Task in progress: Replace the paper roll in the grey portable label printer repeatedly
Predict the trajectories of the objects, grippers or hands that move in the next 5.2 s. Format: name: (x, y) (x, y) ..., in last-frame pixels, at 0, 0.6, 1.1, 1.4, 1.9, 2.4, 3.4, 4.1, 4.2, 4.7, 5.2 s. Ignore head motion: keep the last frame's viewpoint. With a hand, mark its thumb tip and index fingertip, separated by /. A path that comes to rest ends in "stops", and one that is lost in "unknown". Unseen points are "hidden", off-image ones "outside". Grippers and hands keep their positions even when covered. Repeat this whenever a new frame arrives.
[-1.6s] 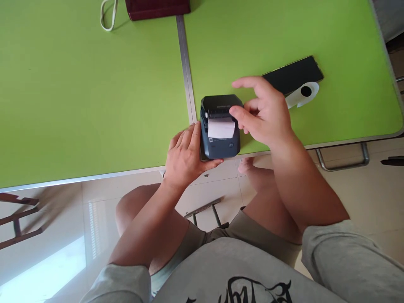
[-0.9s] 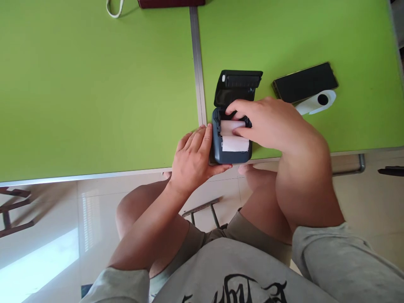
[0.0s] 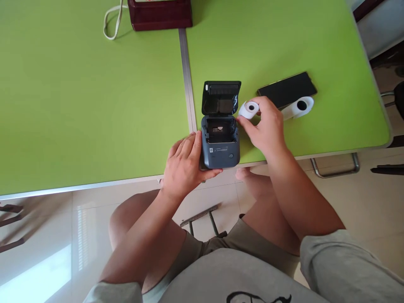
white paper roll with wide black core: (299, 107) (297, 107) (301, 101) (224, 120) (218, 136) (222, 139) (223, 149) (223, 149) (223, 149) (221, 135) (222, 132)
left hand: (224, 171)/(202, 130) (226, 172)/(201, 129) (226, 172)/(202, 129) (224, 169)/(202, 130) (224, 169)/(207, 132) (223, 173)/(218, 144) (226, 169)/(212, 133) (224, 168)/(203, 131) stops
right hand: (237, 119)/(242, 110) (285, 114)/(305, 87) (283, 111)/(299, 86) (231, 127)/(217, 114) (227, 134)/(224, 145) (232, 111)/(237, 75) (228, 132)/(249, 149) (228, 141)/(247, 145) (230, 134)/(247, 136) (222, 128)/(220, 126) (223, 135)/(216, 122)

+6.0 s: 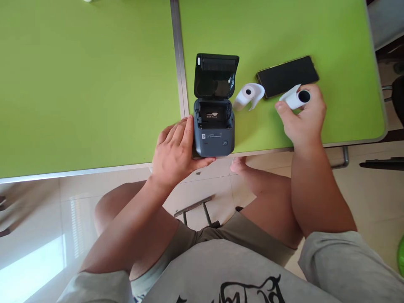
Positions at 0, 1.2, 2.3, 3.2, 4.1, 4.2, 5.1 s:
white paper roll with narrow core: (247, 94) (244, 99) (219, 107) (215, 123) (217, 138) stops
left hand: (219, 164)/(194, 115) (219, 164)/(194, 116) (216, 158)/(195, 117) (215, 161)/(212, 132) (216, 160)/(209, 125) (216, 159)/(207, 124) (215, 160)/(195, 119)
right hand: (277, 106)/(290, 98) (233, 112)/(241, 94) (218, 117)/(218, 105) (234, 113)/(233, 97) (218, 120)/(215, 103) (217, 122)/(213, 104) (222, 121)/(223, 96)

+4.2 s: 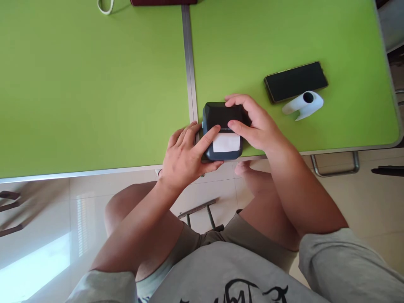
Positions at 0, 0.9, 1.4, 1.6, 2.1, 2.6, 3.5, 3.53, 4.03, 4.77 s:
white paper roll with narrow core: (226, 141) (226, 141) (226, 141) (225, 124) (225, 122) (275, 102) (259, 109) stops
white paper roll with wide black core: (304, 103) (304, 103) (304, 103) (304, 103) (304, 103) (304, 103) (303, 102) (301, 102) (268, 97) (222, 123)
left hand: (224, 162)/(216, 128) (224, 164)/(205, 123) (226, 164)/(202, 123) (224, 163)/(203, 123) (221, 164)/(200, 120) (175, 117)/(183, 136) (205, 128)/(189, 142) (205, 128)/(189, 142) (206, 128)/(191, 143) (199, 113)/(195, 128)
right hand: (227, 127)/(223, 109) (232, 126)/(232, 101) (240, 96)/(237, 90) (229, 115)/(224, 116) (228, 127)/(220, 112) (252, 101)/(259, 101) (286, 105)/(306, 78) (284, 106)/(303, 80) (258, 103)/(263, 89) (224, 121)/(222, 129)

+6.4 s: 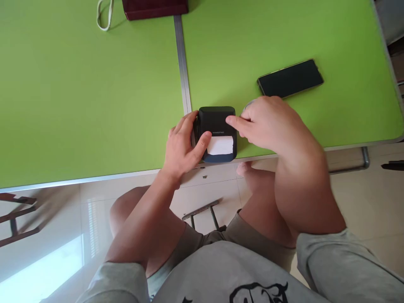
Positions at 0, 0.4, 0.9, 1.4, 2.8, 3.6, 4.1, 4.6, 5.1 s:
white paper roll with narrow core: (251, 111) (251, 111) (251, 111) (251, 111) (251, 111) (251, 111) (251, 111) (254, 115) (227, 111)
white paper roll with wide black core: (220, 145) (220, 145) (220, 145) (220, 145) (227, 109) (296, 105) stops
left hand: (210, 131)/(203, 111) (215, 152)/(201, 120) (223, 165)/(201, 121) (223, 166)/(202, 123) (227, 165)/(202, 122) stops
right hand: (225, 118)/(245, 137) (225, 120)/(249, 140) (222, 129)/(244, 148) (221, 136)/(247, 150) (233, 119)/(233, 97) (280, 111)/(293, 98) (243, 124)/(248, 90) (242, 123)/(249, 94) (226, 119)/(219, 102)

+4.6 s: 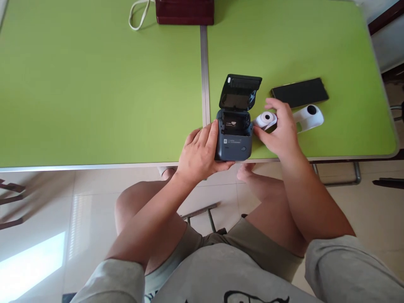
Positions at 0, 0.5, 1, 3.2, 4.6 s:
white paper roll with narrow core: (266, 120) (245, 113) (238, 116) (234, 132) (233, 144)
left hand: (237, 161)/(218, 121) (237, 162)/(217, 121) (238, 162)/(217, 121) (231, 162)/(230, 141) (236, 162)/(216, 122)
right hand: (253, 127)/(263, 101) (243, 120)/(238, 104) (239, 123)/(234, 115) unknown

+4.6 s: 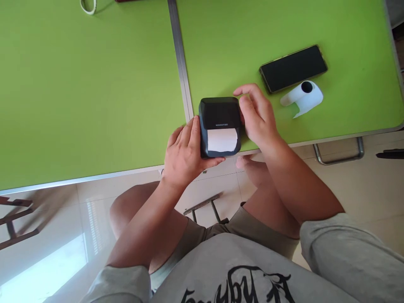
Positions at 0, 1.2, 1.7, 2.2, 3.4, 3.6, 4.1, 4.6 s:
grey portable label printer: (220, 127) (220, 126) (220, 125) (219, 123) (230, 71) stops
white paper roll with narrow core: (222, 138) (222, 138) (220, 122) (265, 96) (235, 114) (221, 120) (232, 162) (229, 142)
left hand: (227, 157)/(201, 116) (225, 159)/(200, 117) (220, 159)/(199, 119) (222, 157)/(198, 117) (265, 134)/(230, 93) (251, 137)/(225, 116) (248, 183)/(232, 163) (241, 139)/(235, 124)
right hand: (240, 98)/(232, 100) (232, 93)/(234, 82) (224, 120)/(214, 111) (269, 89)/(257, 80) (233, 128)/(241, 108) (257, 121)/(257, 94) (236, 168)/(218, 155) (226, 146)/(230, 140)

